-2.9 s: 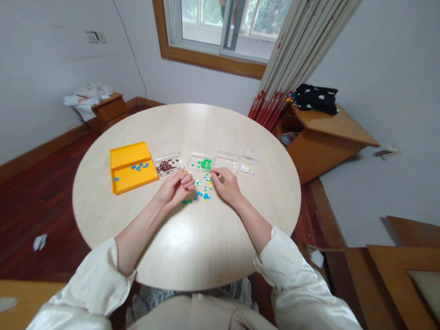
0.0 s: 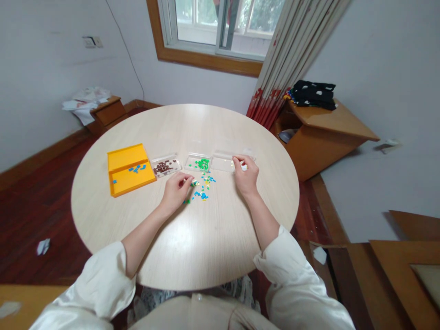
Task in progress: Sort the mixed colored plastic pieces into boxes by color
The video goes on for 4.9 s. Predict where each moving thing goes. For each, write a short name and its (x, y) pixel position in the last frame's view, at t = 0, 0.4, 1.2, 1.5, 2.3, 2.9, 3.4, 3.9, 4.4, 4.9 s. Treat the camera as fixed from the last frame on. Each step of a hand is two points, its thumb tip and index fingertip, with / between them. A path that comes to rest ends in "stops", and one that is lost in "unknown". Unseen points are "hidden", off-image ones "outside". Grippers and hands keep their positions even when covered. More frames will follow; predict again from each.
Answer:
small yellow plastic piece: hidden hidden hidden hidden hidden (192, 109) (185, 82) (182, 88) (182, 85) (178, 82)
left hand: (193, 179)/(196, 181) (205, 185)/(207, 186) (203, 178)/(201, 178) (196, 170)/(194, 173) (192, 156)/(188, 167) (195, 111)/(190, 111) (189, 81)/(184, 82) (183, 88)/(179, 86) (183, 88)/(179, 84) (180, 80)/(175, 79)
right hand: (234, 158)/(233, 160) (232, 159)/(233, 163) (227, 163)/(224, 165) (222, 165)/(223, 170) (218, 163)/(219, 167) (203, 106)/(202, 108) (198, 82)/(196, 78) (192, 87)/(187, 83) (195, 87)/(184, 75) (193, 89)/(189, 82)

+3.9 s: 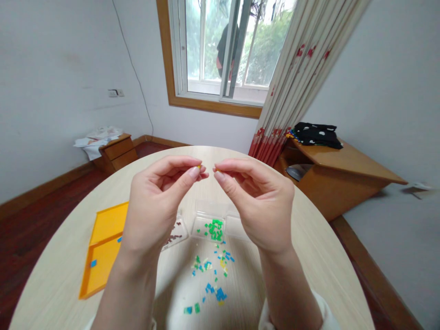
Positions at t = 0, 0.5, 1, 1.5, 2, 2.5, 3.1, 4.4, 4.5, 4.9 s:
small yellow plastic piece: (200, 168) (201, 168) (196, 167) (203, 166) (213, 169) (213, 172) (211, 181) stops
small yellow plastic piece: (214, 169) (216, 167) (217, 173) (220, 172) (217, 171) (215, 175) (214, 185) stops
left hand: (202, 170)/(196, 165) (202, 172)/(198, 165) (200, 166)/(192, 163) (202, 167)/(198, 157) (205, 165)/(213, 152) (207, 168)/(215, 154) (215, 183)/(214, 171) (216, 184)/(216, 175) (215, 183)/(215, 174) (217, 182)/(219, 171)
right hand: (217, 173)/(212, 172) (222, 176)/(210, 170) (218, 178)/(215, 175) (220, 174)/(214, 176) (219, 174)/(213, 171) (220, 177)/(209, 179) (210, 183)/(213, 177) (213, 185)/(211, 185) (213, 185)/(209, 180) (213, 187)/(202, 185)

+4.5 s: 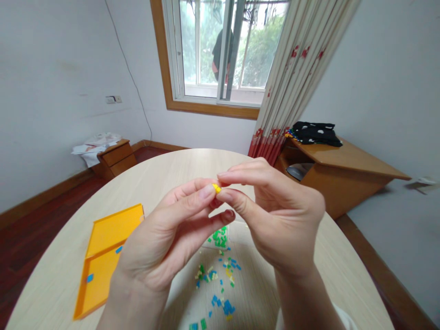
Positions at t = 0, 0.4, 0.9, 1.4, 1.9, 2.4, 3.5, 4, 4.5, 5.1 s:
small yellow plastic piece: (218, 190) (219, 191) (216, 188) (218, 187) (217, 182) stops
left hand: (219, 187)/(219, 177) (222, 186)/(223, 174) (217, 176)/(218, 177) (226, 178)/(222, 183) (222, 185)/(216, 183) (217, 184)/(214, 187) (218, 184)/(217, 181) (219, 184)/(218, 181) (217, 183)/(216, 181) (212, 182)/(216, 183)
right hand: (217, 190)/(213, 185) (218, 192)/(205, 191) (216, 186)/(206, 189) (220, 185)/(208, 188) (221, 182)/(210, 185) stops

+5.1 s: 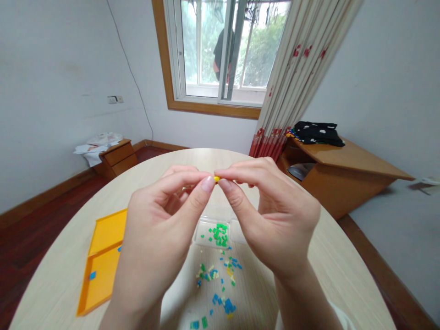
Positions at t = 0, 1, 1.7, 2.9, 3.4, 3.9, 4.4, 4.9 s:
small yellow plastic piece: (217, 179) hidden hidden hidden hidden (215, 257) stops
left hand: (213, 181)/(217, 182) (208, 173)/(209, 199) (217, 190)/(210, 192) (218, 256)/(213, 247) (220, 259)/(214, 251) (221, 266)/(217, 255) stops
right hand: (224, 181)/(211, 182) (224, 190)/(206, 194) (231, 265)/(223, 268) (225, 251)/(220, 252) (219, 249)/(215, 243) (215, 257)/(214, 253) (216, 257)/(214, 255) (215, 255)/(213, 251)

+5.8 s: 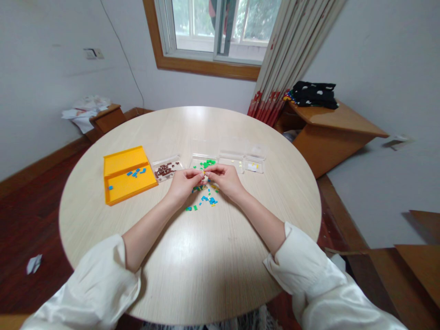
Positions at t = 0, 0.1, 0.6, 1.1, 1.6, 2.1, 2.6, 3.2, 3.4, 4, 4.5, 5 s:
small yellow plastic piece: (204, 173) hidden hidden hidden (204, 171) (203, 170) (194, 167) (197, 167) (199, 168) (200, 168) (201, 170) (196, 170)
small yellow plastic piece: hidden hidden hidden hidden hidden hidden hidden hidden (211, 172) (211, 169) (211, 168) (234, 151)
left hand: (209, 175)/(206, 175) (209, 175)/(206, 175) (210, 174)/(206, 175) (210, 174)/(207, 175) (206, 172)/(205, 173) (203, 171)/(203, 174) (193, 167)/(194, 167) (197, 169)/(195, 168) (199, 171)/(196, 169) (200, 172)/(200, 168) (201, 174)/(202, 169) (198, 170)/(195, 173)
right hand: (204, 174)/(203, 172) (203, 174)/(203, 172) (205, 173)/(202, 172) (205, 173)/(202, 171) (205, 171)/(201, 171) (207, 172)/(202, 171) (213, 188)/(212, 189) (210, 177)/(209, 178) (212, 174)/(209, 174) (212, 170)/(208, 171) (212, 170)/(207, 169) (236, 151)/(230, 152)

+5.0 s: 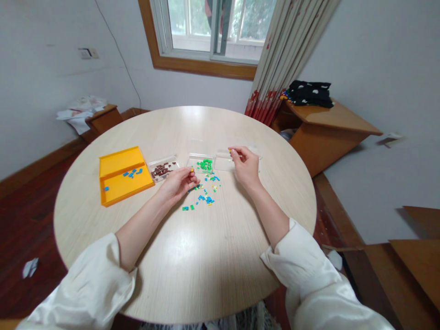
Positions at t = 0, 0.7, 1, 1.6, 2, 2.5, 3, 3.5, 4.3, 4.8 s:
tiny pale yellow plastic piece: hidden hidden hidden (216, 187) (214, 188) (214, 171) (209, 171) (208, 168) (202, 170) (202, 171)
left hand: (194, 169)/(191, 172) (192, 164)/(186, 172) (192, 166)/(187, 172) (197, 174)/(198, 169) (199, 174)/(196, 170) (200, 174)/(195, 171) stops
right hand: (232, 150)/(226, 151) (261, 147)/(256, 145) (263, 146)/(258, 145) (221, 187)/(219, 187) (217, 189)/(216, 190) (213, 172)/(214, 174) (207, 172)/(208, 173) (206, 169)/(206, 170) (200, 170)/(205, 168) (200, 171)/(206, 169)

